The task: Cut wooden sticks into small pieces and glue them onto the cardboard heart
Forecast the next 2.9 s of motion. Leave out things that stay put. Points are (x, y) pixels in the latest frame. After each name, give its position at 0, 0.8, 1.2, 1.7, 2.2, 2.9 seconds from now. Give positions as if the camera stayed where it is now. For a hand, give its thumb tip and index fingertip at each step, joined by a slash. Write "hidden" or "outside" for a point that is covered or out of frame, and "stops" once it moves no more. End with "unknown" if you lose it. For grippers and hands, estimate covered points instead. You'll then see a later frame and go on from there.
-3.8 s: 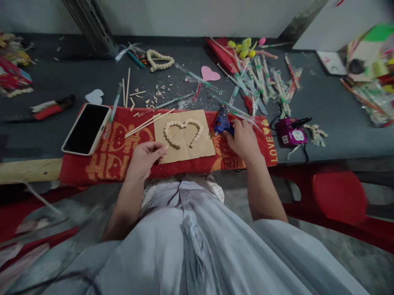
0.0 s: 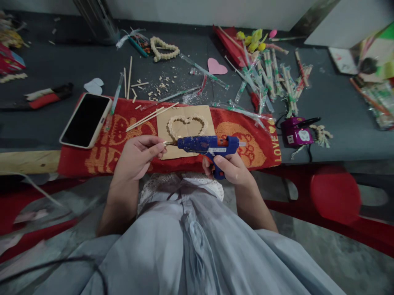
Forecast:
blue hot glue gun: (209, 147) (232, 132) (224, 121) (214, 129) stops
small wooden stick piece: (165, 144) (162, 137) (161, 125) (161, 129) (159, 128) (164, 134)
small wooden stick piece: hidden hidden hidden hidden (175, 105) (172, 128)
left hand: (170, 145)/(163, 144) (165, 139)/(160, 138) (163, 126)/(160, 126) (163, 129)/(160, 131) (161, 130)/(159, 131) (168, 135)/(165, 135)
right hand: (213, 159)/(210, 172) (223, 143)/(226, 149) (229, 131)/(237, 118) (186, 105)/(183, 106) (178, 106)/(176, 108) (170, 130)/(175, 123)

